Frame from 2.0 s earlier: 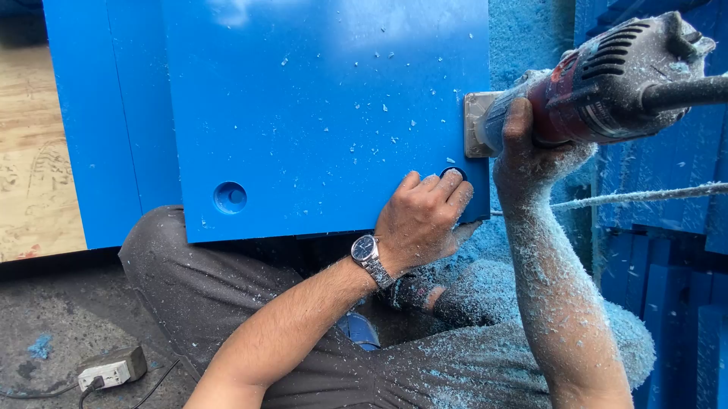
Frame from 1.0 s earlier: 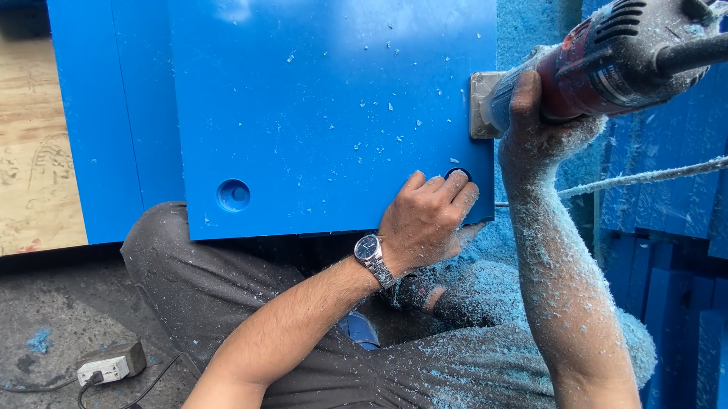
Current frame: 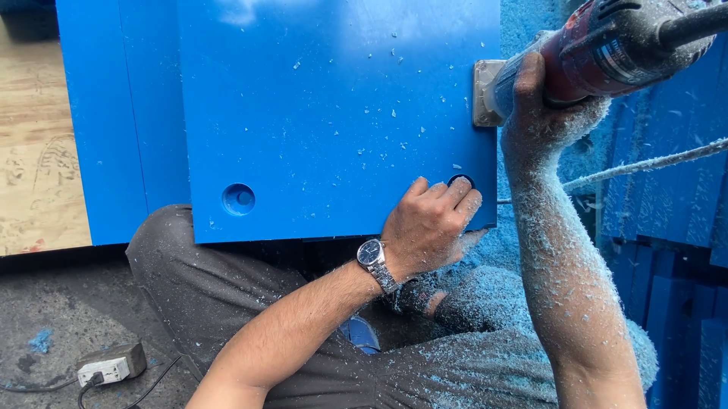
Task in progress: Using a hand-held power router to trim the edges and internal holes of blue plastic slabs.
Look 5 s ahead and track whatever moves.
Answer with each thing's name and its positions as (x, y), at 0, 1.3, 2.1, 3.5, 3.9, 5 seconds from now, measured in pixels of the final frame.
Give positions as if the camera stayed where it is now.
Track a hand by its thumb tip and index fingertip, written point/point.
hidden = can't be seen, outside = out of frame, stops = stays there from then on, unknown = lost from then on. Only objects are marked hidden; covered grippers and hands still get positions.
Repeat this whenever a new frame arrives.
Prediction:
red and grey corded power router: (584, 57) (577, 27) (578, 13) outside outside outside
left hand: (483, 235)/(473, 197) (486, 234)/(471, 200) (485, 239)/(472, 204) (484, 243)/(479, 217) (488, 250)/(479, 220) (489, 254)/(478, 224)
right hand: (525, 71)/(588, 49) (531, 37)/(604, 15) (528, 48)/(603, 21) (537, 11)/outside (537, 12)/outside outside

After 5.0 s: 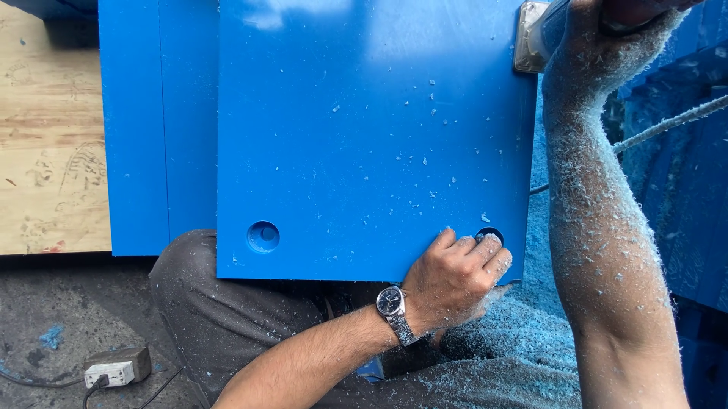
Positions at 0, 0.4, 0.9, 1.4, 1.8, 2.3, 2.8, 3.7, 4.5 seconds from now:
red and grey corded power router: (614, 11) (614, 7) (616, 3) (628, 36) (623, 207) (630, 145) (630, 120) (664, 110) (668, 78)
blue plastic slab with four corner holes: (378, 97) (377, 98) (379, 99) (377, 97) (384, 131) (378, 159) (366, 170) (365, 171) (368, 166)
left hand: (507, 287)/(497, 255) (507, 289)/(495, 261) (509, 293)/(499, 262) (511, 282)/(500, 245) (513, 333)/(499, 295) (453, 174)/(436, 146) (474, 23)/outside (469, 27)/(463, 5) (473, 22)/(467, 8)
right hand: (578, 14)/outside outside outside (581, 46)/(641, 36) (565, 210)/(639, 185) (549, 193)/(624, 169) (566, 163)/(638, 134) (578, 127)/(649, 97) (590, 119)/(667, 91)

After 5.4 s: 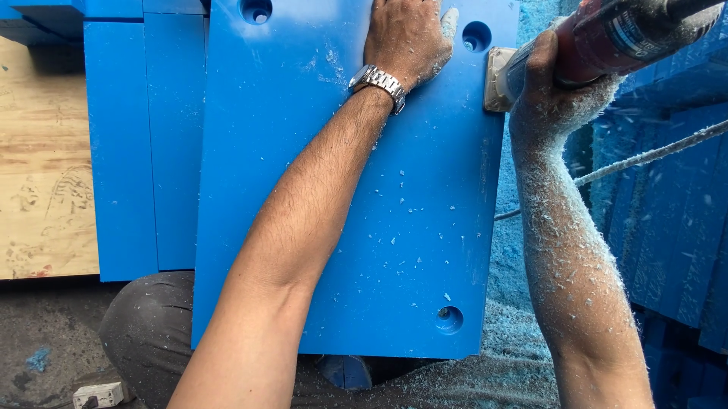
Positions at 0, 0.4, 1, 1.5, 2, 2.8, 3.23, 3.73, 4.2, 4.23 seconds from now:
red and grey corded power router: (591, 42) (594, 33) (595, 23) (595, 14) (599, 4) outside outside outside stops
left hand: (436, 26)/(436, 6) (449, 16)/(439, 4) (440, 23)/(440, 2) (450, 12)/outside (443, 21)/outside (438, 28)/outside (436, 26)/outside (446, 16)/outside stops
right hand: (537, 54)/(609, 34) (538, 49)/(611, 25) (543, 46)/(621, 16) (542, 31)/outside (547, 17)/outside (547, 8)/outside outside outside outside outside

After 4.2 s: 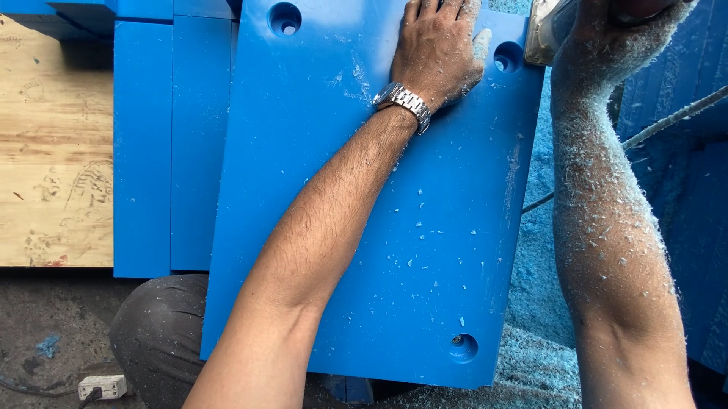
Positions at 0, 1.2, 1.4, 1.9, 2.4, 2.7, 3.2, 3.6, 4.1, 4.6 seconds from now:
red and grey corded power router: (626, 9) outside outside outside outside outside outside outside (626, 297) (623, 293)
blue plastic slab with four corner holes: (377, 173) (379, 177) (377, 178) (376, 184) (363, 183) (370, 187) (392, 160) (377, 123) (376, 136) (373, 131)
left hand: (471, 39)/outside (471, 52)/outside (468, 56)/(469, 1) (474, 47)/(468, 0) (520, 85)/(493, 45) (542, 133)/(532, 112) (495, 321)/(520, 283) (494, 283)/(504, 244) (511, 340)/(535, 251) (522, 328)/(520, 254)
right hand: outside outside outside (582, 3)/outside (692, 130)/outside outside outside (723, 349)/outside (567, 293)/(648, 277) (565, 289)/(651, 278)

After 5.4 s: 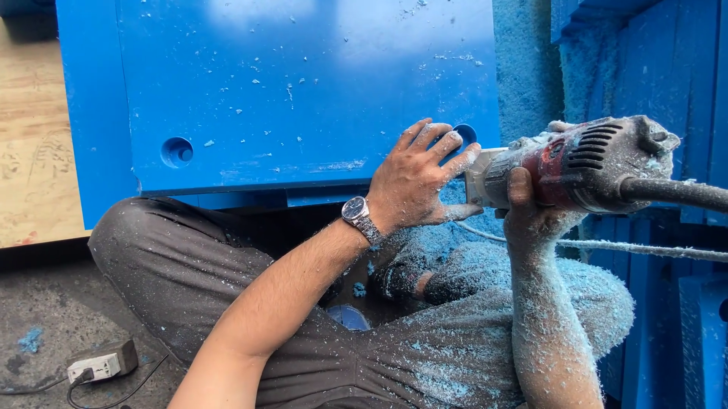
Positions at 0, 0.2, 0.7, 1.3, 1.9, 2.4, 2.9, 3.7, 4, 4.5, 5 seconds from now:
red and grey corded power router: (566, 168) (571, 167) (580, 163) (585, 163) (586, 160) (582, 159) (583, 157) (585, 142) (585, 136) (586, 122) (585, 108)
left hand: (478, 218)/(473, 147) (480, 215)/(476, 144) (486, 215)/(482, 142) (489, 212)/(485, 141) (490, 212)/(486, 140) (461, 192)/(457, 146) (456, 188)/(462, 147) (451, 194)/(464, 147) (454, 196)/(464, 147) (460, 193)/(465, 150) (466, 190)/(466, 150)
right hand: (512, 177)/(585, 157) (515, 173)/(584, 151) (521, 171)/(595, 151) (528, 169)/(602, 148) (529, 169)/(599, 150) (523, 166)/(588, 145) (524, 162)/(593, 140) (528, 154)/(585, 135) (530, 144)/(594, 130) (533, 130)/(596, 113) (534, 119)/(600, 107)

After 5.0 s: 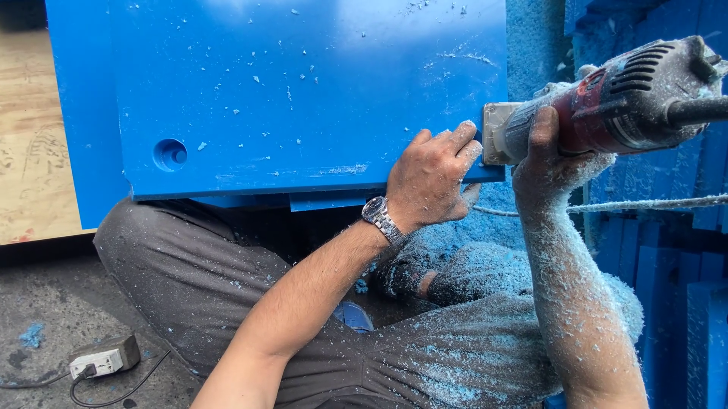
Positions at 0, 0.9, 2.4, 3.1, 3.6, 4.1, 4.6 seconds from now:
red and grey corded power router: (594, 109) (592, 86) (592, 46) (594, 31) (588, 17) (586, 8) outside
left hand: (471, 193)/(471, 151) (472, 194)/(472, 152) (470, 197)/(475, 152) (474, 198)/(476, 156) (467, 196)/(473, 158) (474, 198)/(472, 159) (471, 201)/(466, 167)
right hand: (541, 120)/(610, 108) (540, 97)/(594, 77) (544, 62)/(605, 42) (548, 44)/(613, 28) (538, 33)/(586, 12) (529, 22)/outside (547, 10)/outside

